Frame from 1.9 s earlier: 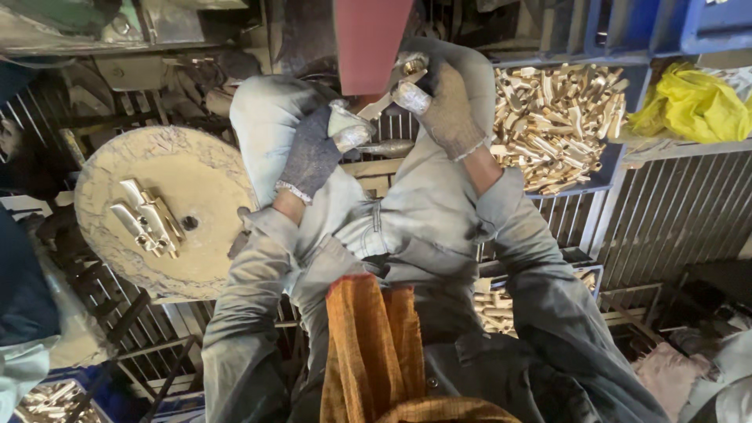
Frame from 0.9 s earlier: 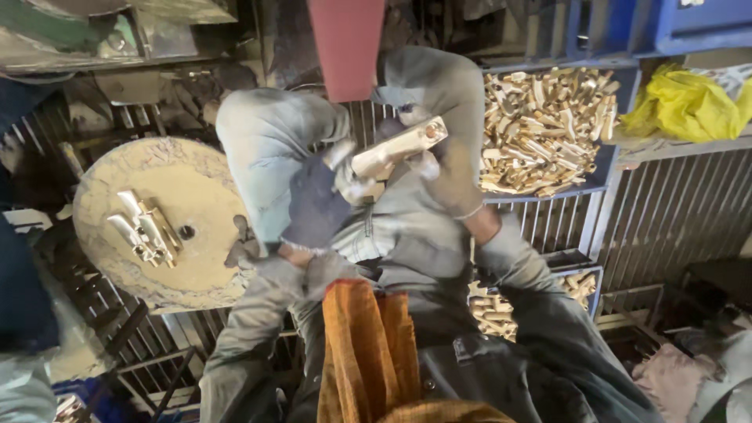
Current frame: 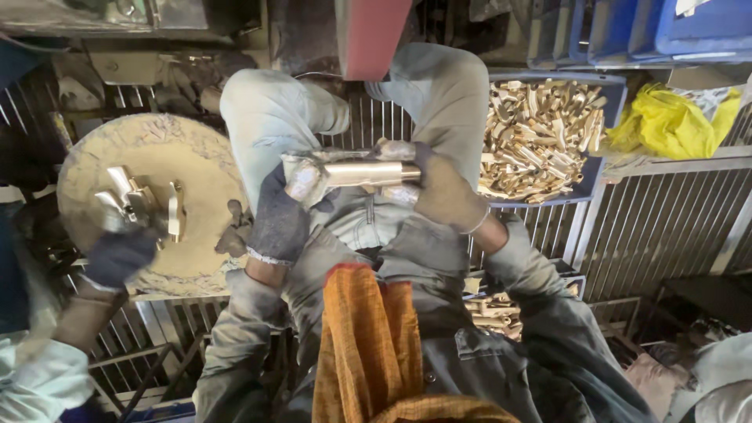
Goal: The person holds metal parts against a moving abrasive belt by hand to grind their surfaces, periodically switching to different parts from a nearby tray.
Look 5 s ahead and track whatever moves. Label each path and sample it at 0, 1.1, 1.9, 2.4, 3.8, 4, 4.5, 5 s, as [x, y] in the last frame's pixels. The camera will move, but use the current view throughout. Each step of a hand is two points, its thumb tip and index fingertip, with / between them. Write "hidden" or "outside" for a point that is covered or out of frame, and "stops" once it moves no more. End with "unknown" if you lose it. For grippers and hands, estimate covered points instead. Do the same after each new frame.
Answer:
brass faucet body: [367, 173] [373, 86] [375, 83] [379, 175] [362, 90] [363, 88] [355, 87] [357, 94]
left hand: [308, 168]/[321, 159] [335, 100]/[331, 94] [337, 100]/[335, 90] [331, 185]/[325, 147] [329, 100]/[330, 90] [329, 102]/[330, 90] [329, 104]/[330, 88] [317, 117]/[315, 93]
right hand: [384, 198]/[383, 150] [385, 85]/[391, 70] [384, 88]/[392, 59] [400, 195]/[403, 146] [376, 88]/[384, 76] [373, 86]/[382, 75] [369, 83]/[377, 73] [370, 94]/[372, 87]

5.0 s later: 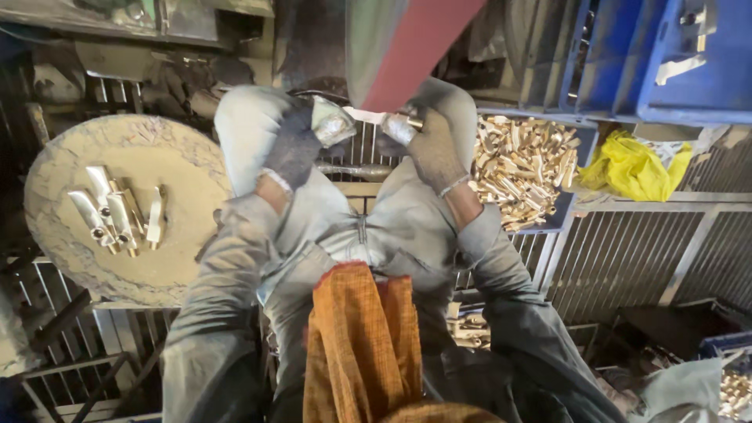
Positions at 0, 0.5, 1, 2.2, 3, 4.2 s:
brass faucet body: [375, 118] [376, 206] [371, 204] [383, 142] [379, 125] [383, 215]
left hand: [331, 136]/[330, 112] [333, 211]/[345, 172] [331, 208]/[351, 168] [357, 148]/[362, 125] [355, 129]/[357, 108] [388, 242]/[394, 194]
right hand: [391, 121]/[391, 114] [387, 234]/[402, 198] [387, 246]/[395, 200] [379, 169]/[370, 161] [379, 123]/[365, 124] [397, 239]/[392, 198]

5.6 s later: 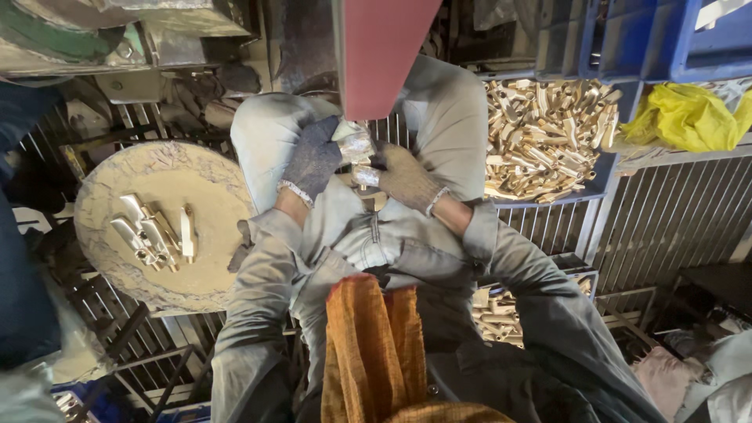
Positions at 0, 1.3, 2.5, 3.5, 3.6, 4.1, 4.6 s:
brass faucet body: [361, 153] [387, 212] [374, 219] [372, 130] [371, 128] [366, 128] [367, 138]
left hand: [356, 138]/[353, 131] [346, 237]/[330, 209] [343, 226]/[348, 185] [343, 124]/[358, 116] [350, 126]/[361, 120] [353, 158]/[349, 122] [361, 161]/[347, 132]
right hand: [355, 176]/[358, 160] [372, 239]/[359, 200] [397, 264]/[425, 246] [365, 154]/[395, 155] [365, 156]/[394, 154] [359, 158]/[387, 155] [371, 171]/[389, 161]

